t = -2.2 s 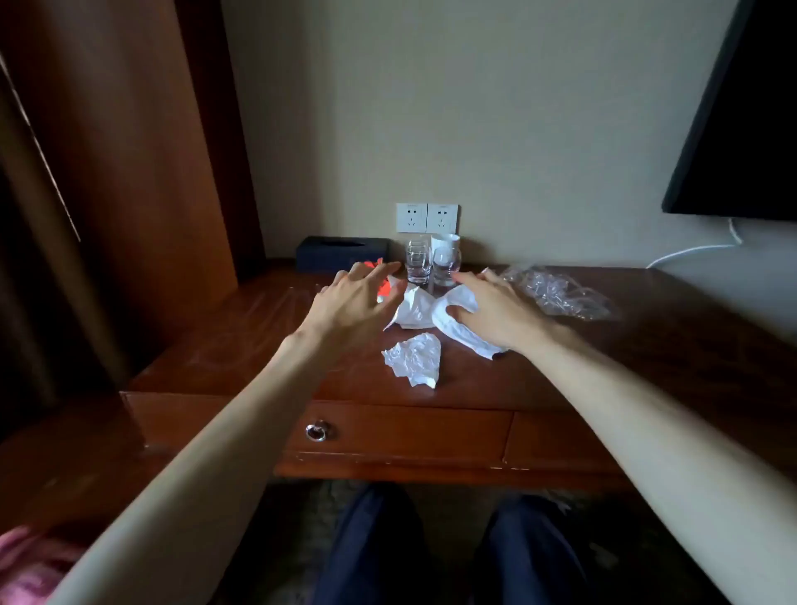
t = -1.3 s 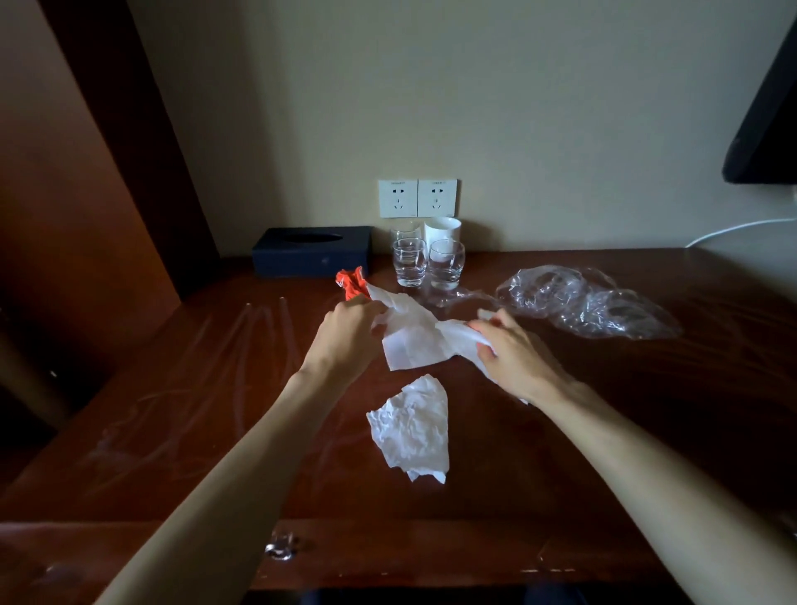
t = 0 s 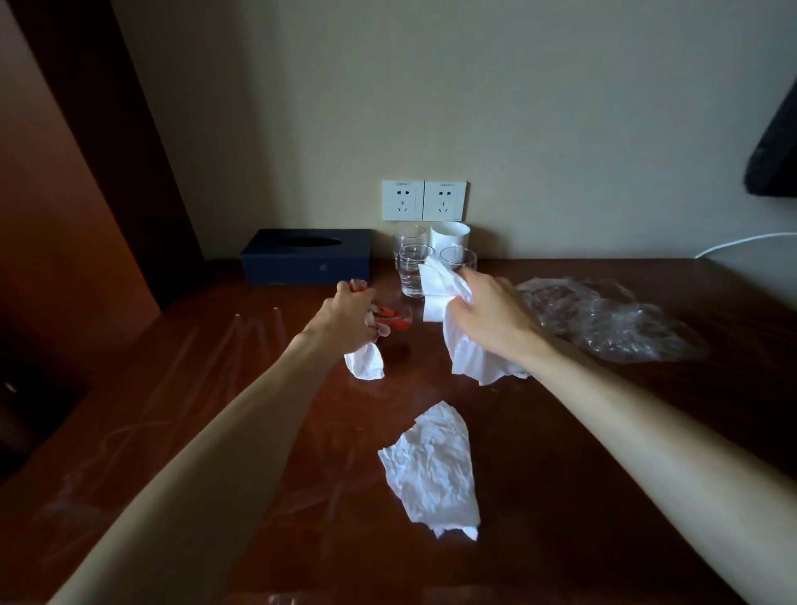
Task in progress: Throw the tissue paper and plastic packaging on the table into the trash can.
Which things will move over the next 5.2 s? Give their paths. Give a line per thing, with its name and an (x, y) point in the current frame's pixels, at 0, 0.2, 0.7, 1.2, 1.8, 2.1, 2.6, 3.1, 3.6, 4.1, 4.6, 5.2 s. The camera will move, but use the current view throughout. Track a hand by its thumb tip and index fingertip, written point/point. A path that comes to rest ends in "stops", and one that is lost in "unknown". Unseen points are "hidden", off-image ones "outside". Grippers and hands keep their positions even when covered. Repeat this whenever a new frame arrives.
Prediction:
red and clear wrapper with white paper: (374, 324) (356, 329) (333, 406) (562, 467) outside outside hidden hidden hidden hidden hidden hidden
large white tissue: (461, 324) (451, 345) (428, 425) (687, 487) outside outside outside hidden hidden hidden hidden hidden
wrinkled white tissue: (433, 470) (433, 470) (450, 499) outside outside outside outside hidden hidden hidden hidden hidden
small balled-up tissue: hidden hidden (516, 360) (516, 360) (516, 360) (516, 360) (516, 360) (516, 360) (516, 360) (516, 360) (524, 323) (444, 300)
large clear plastic bag: (606, 321) (606, 321) (606, 321) (606, 321) (606, 321) (606, 321) (606, 321) (606, 321) (606, 321) (606, 321) (613, 309) (527, 291)
left hand: (383, 334)/(375, 303) (368, 339)/(356, 305) (342, 431)/(330, 379) (584, 502)/(568, 421) outside outside outside outside outside/(792, 561) (546, 354)/(527, 299) (520, 319)/(512, 310) (444, 304)/(437, 295)
right hand: (459, 299)/(458, 298) (452, 315)/(448, 311) (433, 446)/(423, 418) (729, 497)/(738, 529) outside outside outside outside (790, 530)/(780, 471) (587, 334)/(591, 292) (583, 329)/(594, 299) (476, 304)/(498, 290)

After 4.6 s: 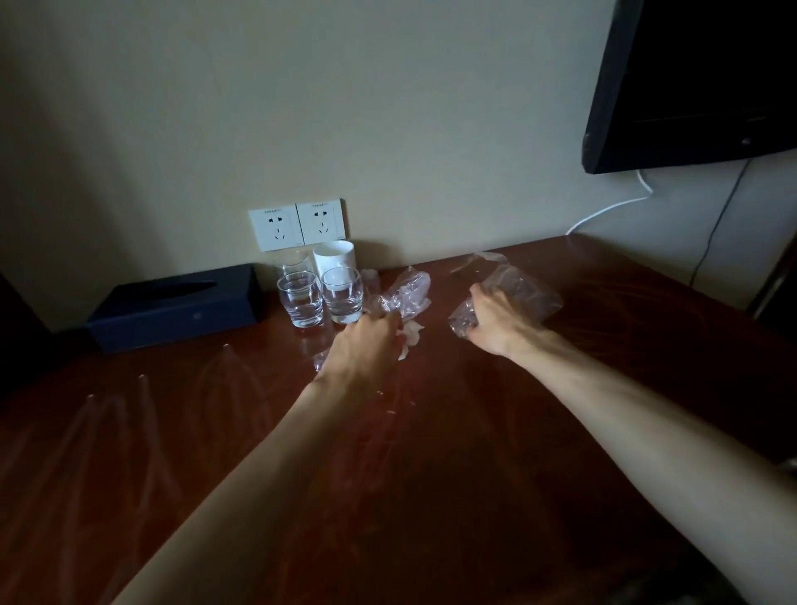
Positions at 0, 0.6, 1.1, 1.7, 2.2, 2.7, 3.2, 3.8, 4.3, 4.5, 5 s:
small balled-up tissue: (406, 336) (319, 330) (372, 331) (481, 408) (616, 452) outside outside hidden hidden hidden hidden
large clear plastic bag: (498, 299) (422, 297) (405, 300) (522, 322) (727, 360) outside outside outside outside outside hidden
small clear plastic wrapper: (326, 359) (345, 356) (373, 351) (494, 382) (635, 424) outside hidden hidden hidden hidden hidden
left hand: (403, 333)/(396, 323) (320, 334)/(313, 325) (377, 337)/(360, 327) (493, 401)/(514, 365) (613, 436)/(608, 459) outside outside outside outside outside (365, 549)/(341, 493)
right hand: (470, 326)/(475, 295) (367, 322)/(391, 301) (411, 310)/(416, 300) (553, 339)/(568, 336) (782, 384)/outside outside outside outside outside outside (423, 458)/(419, 406)

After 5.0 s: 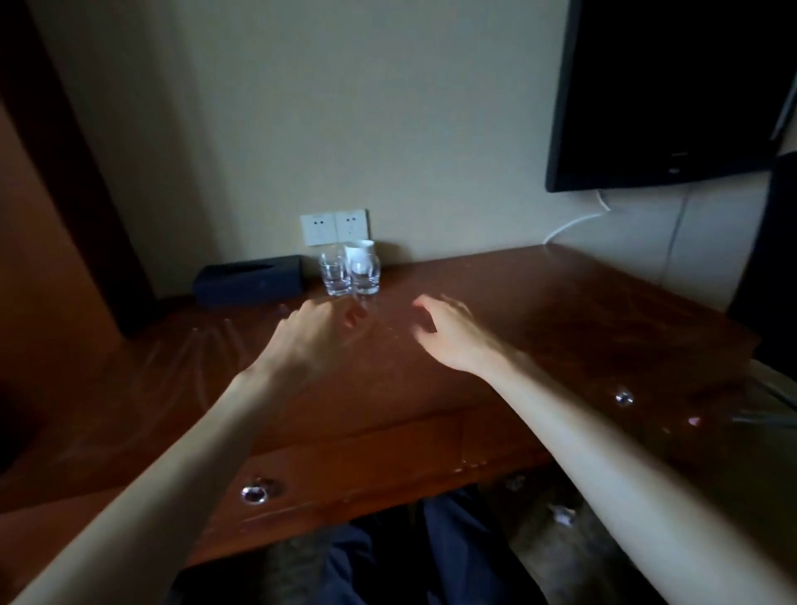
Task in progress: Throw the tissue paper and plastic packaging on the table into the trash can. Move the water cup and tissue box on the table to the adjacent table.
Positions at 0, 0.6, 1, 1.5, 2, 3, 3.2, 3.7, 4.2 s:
clear drinking glass: (336, 276) (336, 276) (342, 272) (333, 268) (237, 303) outside outside outside outside
clear drinking glass: (365, 274) (365, 274) (363, 271) (361, 271) (296, 290) outside outside outside outside
left hand: (380, 319)/(369, 317) (350, 267)/(325, 255) (354, 279)/(333, 257) (347, 281)/(328, 252) (255, 320)/(244, 267) outside outside outside outside
right hand: (412, 323)/(412, 303) (352, 271)/(364, 243) (353, 281)/(362, 243) (349, 276)/(357, 252) (282, 309)/(277, 269) outside outside outside outside

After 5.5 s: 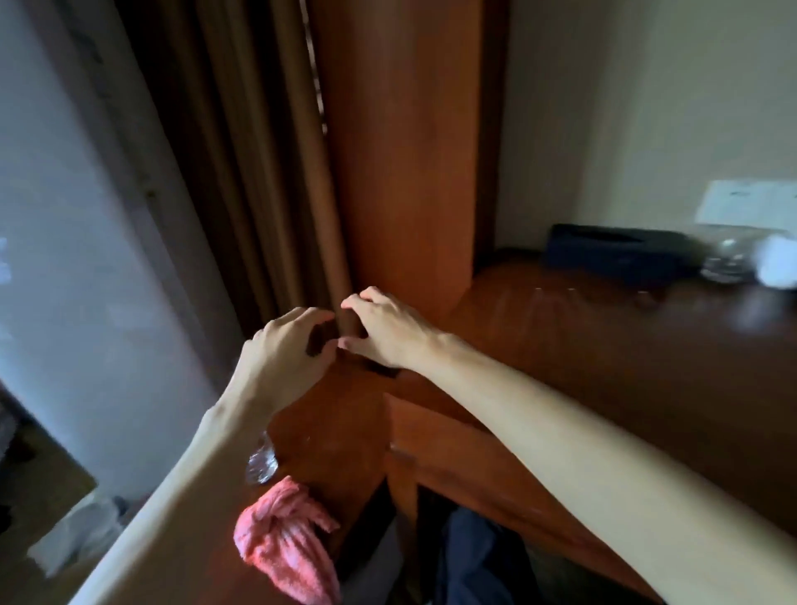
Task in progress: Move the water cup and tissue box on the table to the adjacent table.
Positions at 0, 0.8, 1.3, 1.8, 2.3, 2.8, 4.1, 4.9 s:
clear drinking glass: (727, 259) (727, 259) (736, 247) (763, 233) (778, 228) (473, 330) (257, 407) (257, 408)
white mug: (777, 262) (777, 262) (777, 257) outside outside (545, 340) (290, 412) (283, 421)
left hand: (340, 342)/(338, 311) (750, 254)/(731, 230) (752, 260)/(715, 231) (791, 239)/(748, 203) outside/(770, 179) (498, 352)/(477, 285) (268, 420)/(257, 399) (253, 426)/(269, 396)
right hand: (339, 336)/(346, 300) (775, 274)/(784, 244) (752, 257)/outside outside outside (541, 369)/(554, 283) (277, 430)/(296, 389) (280, 424)/(291, 397)

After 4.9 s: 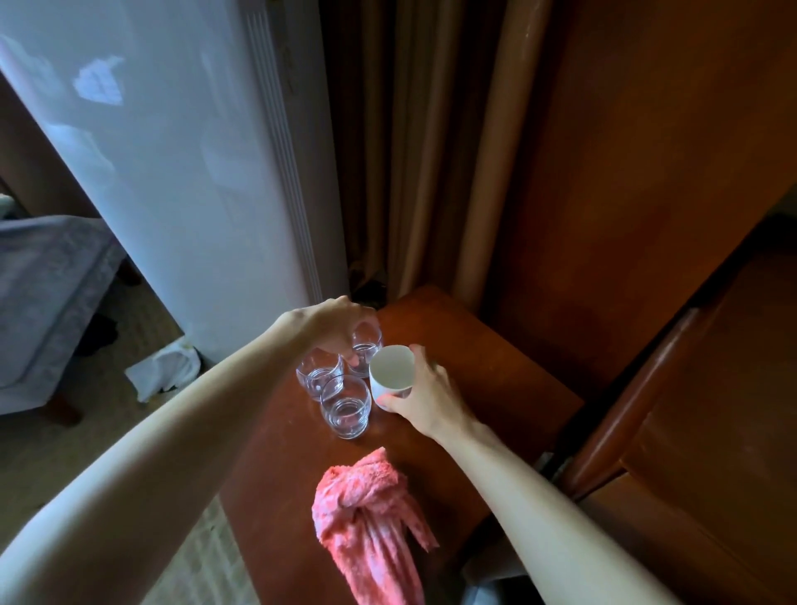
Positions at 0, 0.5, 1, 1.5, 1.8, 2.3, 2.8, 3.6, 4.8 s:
dark blue tissue box: outside outside outside outside outside outside outside (461, 274) (446, 333)
left hand: (355, 366)/(380, 335) (462, 301)/(472, 267) outside outside outside outside outside (429, 295)/(439, 251) (419, 338)/(416, 294)
right hand: (390, 380)/(407, 346) (474, 344)/(483, 300) outside outside outside outside outside (443, 297)/(478, 271) (444, 358)/(486, 338)

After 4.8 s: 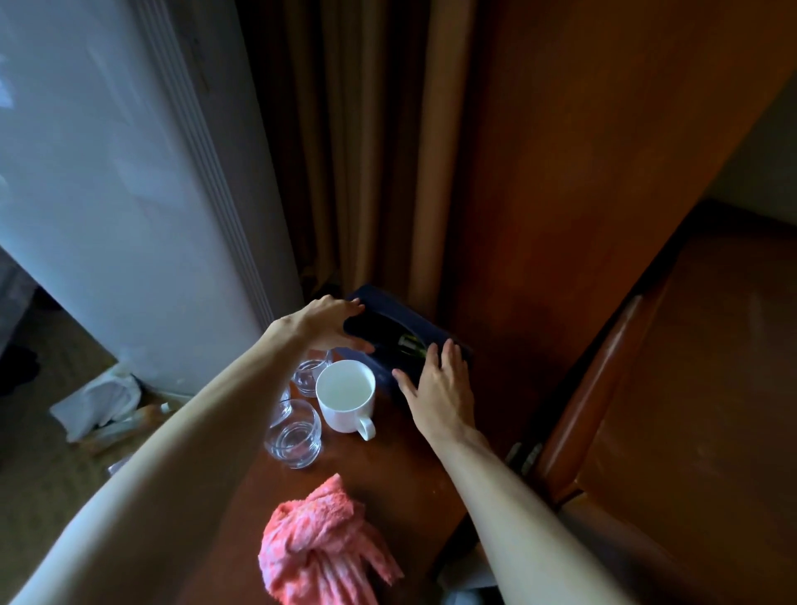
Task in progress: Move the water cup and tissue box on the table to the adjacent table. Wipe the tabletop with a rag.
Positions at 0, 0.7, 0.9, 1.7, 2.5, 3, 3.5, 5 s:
dark blue tissue box: (398, 341) (399, 336) (399, 345) (403, 374) stops
pink rag: (324, 546) (324, 546) (324, 546) (324, 546) (324, 546) (313, 585) (615, 531) outside
left hand: (370, 348)/(365, 300) (378, 343)/(362, 307) (394, 325)/(377, 319) outside outside/(260, 521) outside/(249, 505) (565, 567)/(522, 421) (715, 567)/(592, 435)
right hand: (397, 368)/(440, 343) (397, 373)/(436, 342) (413, 370)/(430, 348) outside (349, 602)/(344, 522) (319, 555)/(305, 520) (622, 474)/(604, 414) (773, 517)/outside

